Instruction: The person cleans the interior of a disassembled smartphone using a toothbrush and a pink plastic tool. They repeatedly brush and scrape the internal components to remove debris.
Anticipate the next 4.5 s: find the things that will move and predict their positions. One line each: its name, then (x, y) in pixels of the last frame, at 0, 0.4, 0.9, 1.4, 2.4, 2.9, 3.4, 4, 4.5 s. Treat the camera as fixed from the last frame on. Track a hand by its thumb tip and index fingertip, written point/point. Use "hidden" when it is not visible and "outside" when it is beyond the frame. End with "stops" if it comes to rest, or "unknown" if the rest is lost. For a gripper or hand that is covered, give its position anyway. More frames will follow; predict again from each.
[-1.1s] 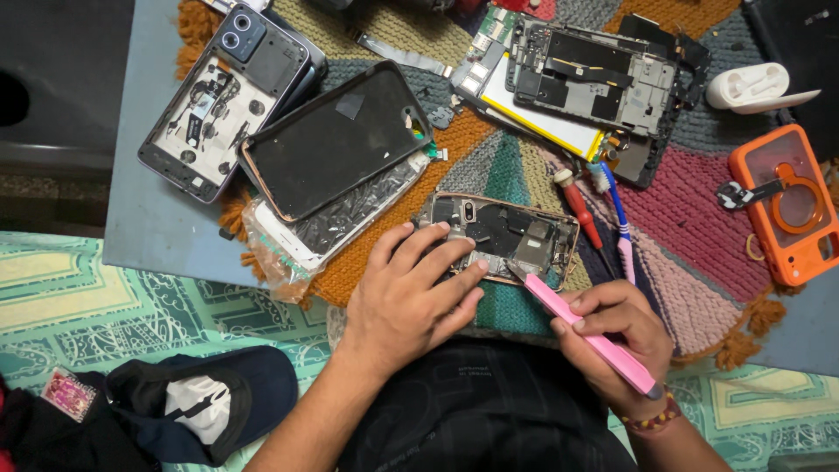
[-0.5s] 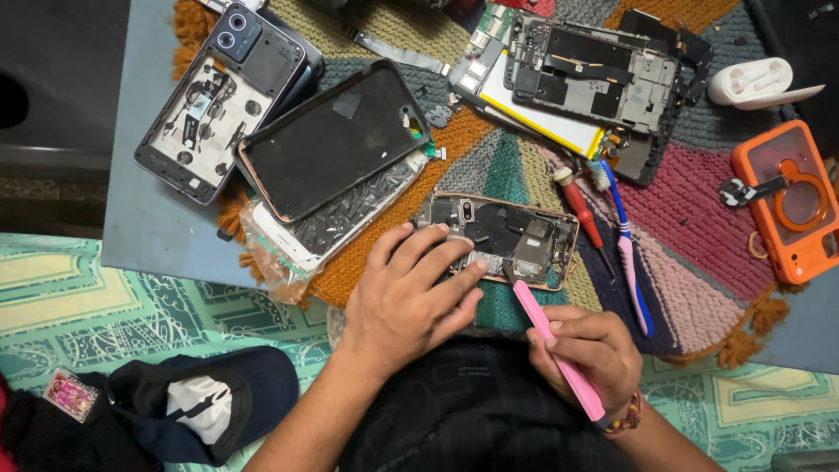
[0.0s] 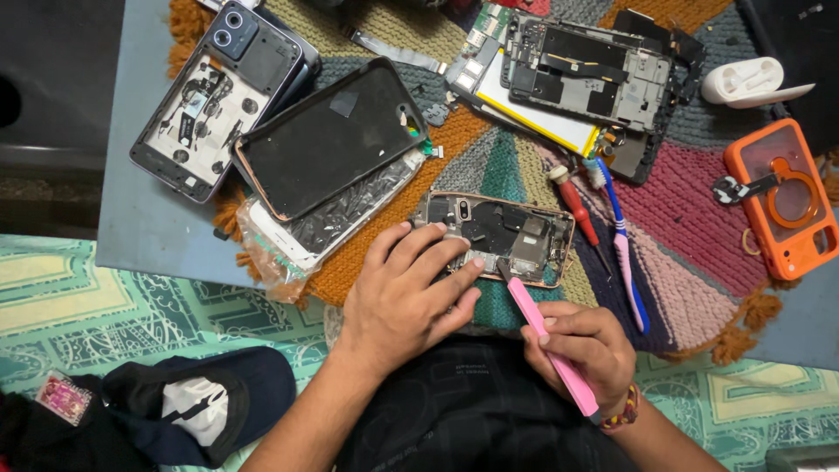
pink utility knife: (551, 344) (555, 342) (566, 342) (563, 341) (557, 341) (556, 338) (555, 341) (573, 336) (568, 339)
left hand: (474, 295)/(477, 264) (473, 294)/(477, 264) (472, 293)/(476, 262) (472, 291)/(476, 263) (471, 288)/(473, 260) (469, 287)/(471, 259) (471, 287)/(473, 259) (464, 281)/(472, 252) (462, 279)/(471, 252)
right hand: (525, 329)/(547, 337) (527, 330)/(548, 336) (538, 328)/(563, 335) (536, 327)/(562, 333) (533, 328)/(558, 334) (533, 325)/(560, 330) (532, 325)/(558, 331) (551, 324)/(572, 327) (544, 325)/(566, 329)

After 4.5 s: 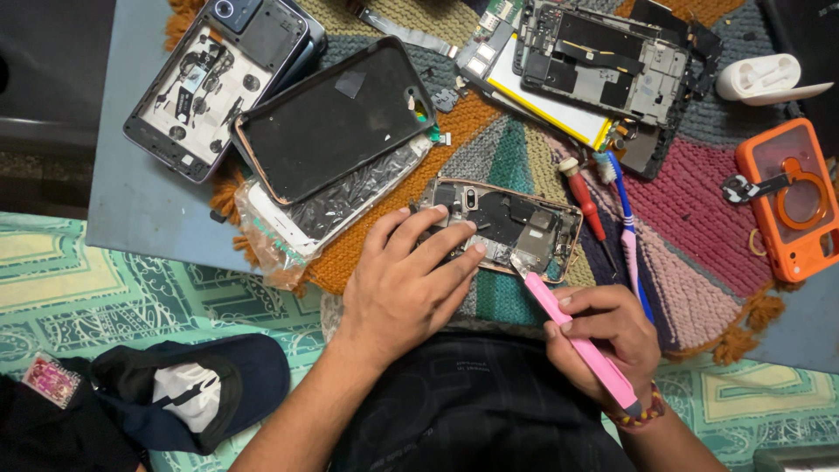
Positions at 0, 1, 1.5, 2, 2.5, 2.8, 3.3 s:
pink utility knife: (578, 338) (566, 339) (566, 339) (710, 296) (679, 234) stops
right hand: (547, 325)/(569, 329) (536, 328)/(558, 329) (537, 333)/(559, 330) (698, 253)/(698, 268) (578, 277)/(591, 258) (509, 284)/(493, 254) (616, 262)/(636, 226)

